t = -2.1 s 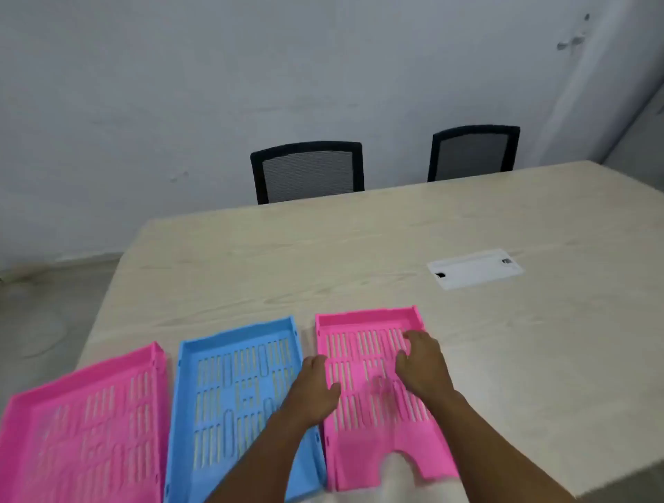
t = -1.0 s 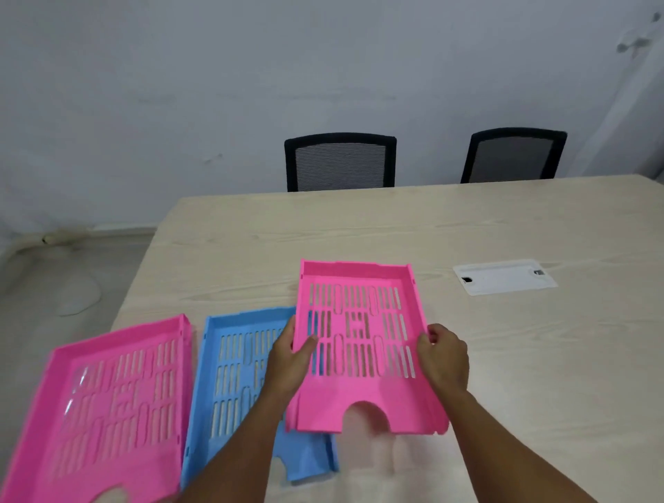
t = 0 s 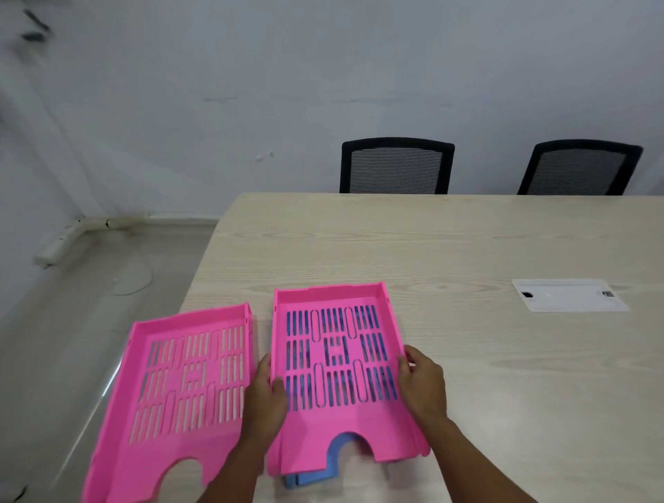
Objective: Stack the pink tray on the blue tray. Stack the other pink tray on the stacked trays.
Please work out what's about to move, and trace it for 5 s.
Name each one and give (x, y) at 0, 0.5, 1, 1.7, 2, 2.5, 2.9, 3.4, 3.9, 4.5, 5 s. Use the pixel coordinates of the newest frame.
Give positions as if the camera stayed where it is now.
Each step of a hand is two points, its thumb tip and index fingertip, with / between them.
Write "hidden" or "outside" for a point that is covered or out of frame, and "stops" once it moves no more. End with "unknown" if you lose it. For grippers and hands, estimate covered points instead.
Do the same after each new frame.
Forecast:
pink plastic paper tray: (189, 392) (189, 392) (189, 392) (189, 392) (189, 392) (189, 392) (188, 392) (174, 366) (299, 339) (344, 353) (342, 352)
left hand: (277, 381)/(270, 353) (284, 392)/(269, 363) (286, 393)/(265, 367) (283, 368)/(279, 343) (264, 364)/(260, 344) (155, 408)/(155, 382) (119, 444)/(93, 424) (87, 417)/(91, 397) (217, 381)/(220, 352) (272, 386)/(272, 359) (275, 386)/(277, 364)
right hand: (406, 358)/(396, 359) (407, 351)/(396, 355) (405, 343)/(394, 346) (404, 358)/(400, 359) (383, 338)/(386, 319) (238, 354)/(242, 329) (220, 405)/(249, 375) (229, 363)/(228, 353) (367, 355)/(362, 339) (413, 370)/(409, 355) (412, 365)/(408, 354)

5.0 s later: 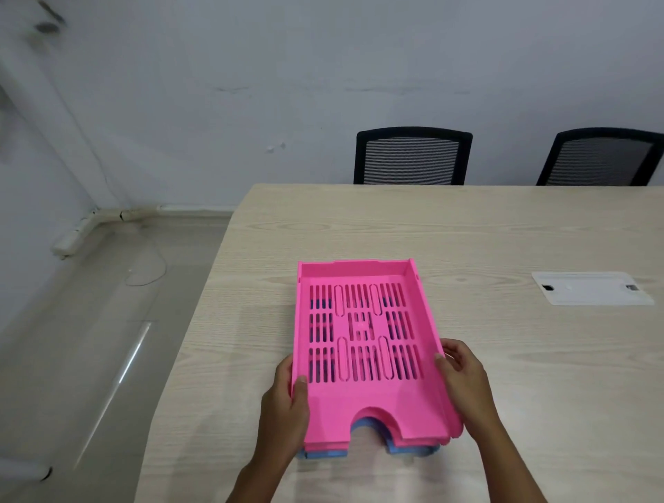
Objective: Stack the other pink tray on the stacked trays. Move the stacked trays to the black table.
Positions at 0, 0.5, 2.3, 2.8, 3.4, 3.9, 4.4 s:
pink plastic paper tray: (364, 343) (367, 346) hidden outside outside outside outside
blue plastic paper tray: (365, 370) (365, 370) hidden outside outside outside outside

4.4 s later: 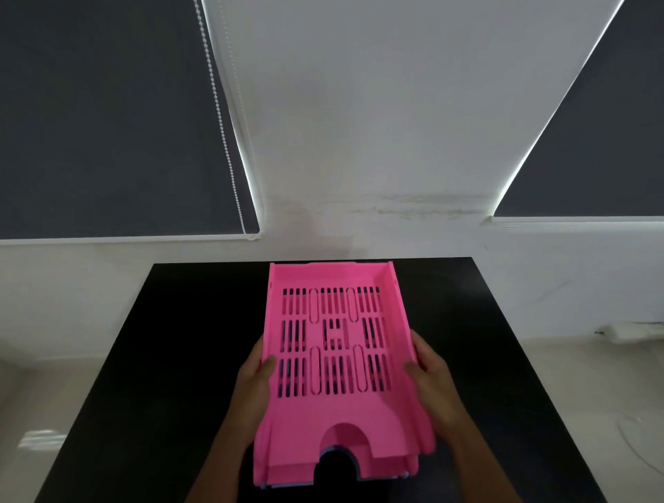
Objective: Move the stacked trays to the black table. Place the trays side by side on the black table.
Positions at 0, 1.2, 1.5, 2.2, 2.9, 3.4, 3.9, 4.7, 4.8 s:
pink plastic paper tray: (335, 380) (335, 380) (335, 380) (335, 380) (324, 353) (203, 368) (203, 389) (210, 387) (210, 387)
pink plastic paper tray: (335, 353) (468, 364) (463, 369) stops
left hand: (274, 355)/(276, 329) (445, 356)/(431, 340) (440, 359)/(431, 346) (391, 327)/(376, 307) (264, 350)/(274, 329) (116, 373)/(123, 341) (116, 389)/(134, 367) (171, 364)/(163, 343) (213, 365)/(202, 343)
right hand: (398, 358)/(390, 329) (541, 350)/(530, 340) (534, 356)/(519, 349) (459, 330)/(460, 314) (383, 345)/(373, 334) (247, 357)/(236, 344) (232, 370)/(228, 354) (269, 348)/(271, 330) (304, 342)/(310, 326)

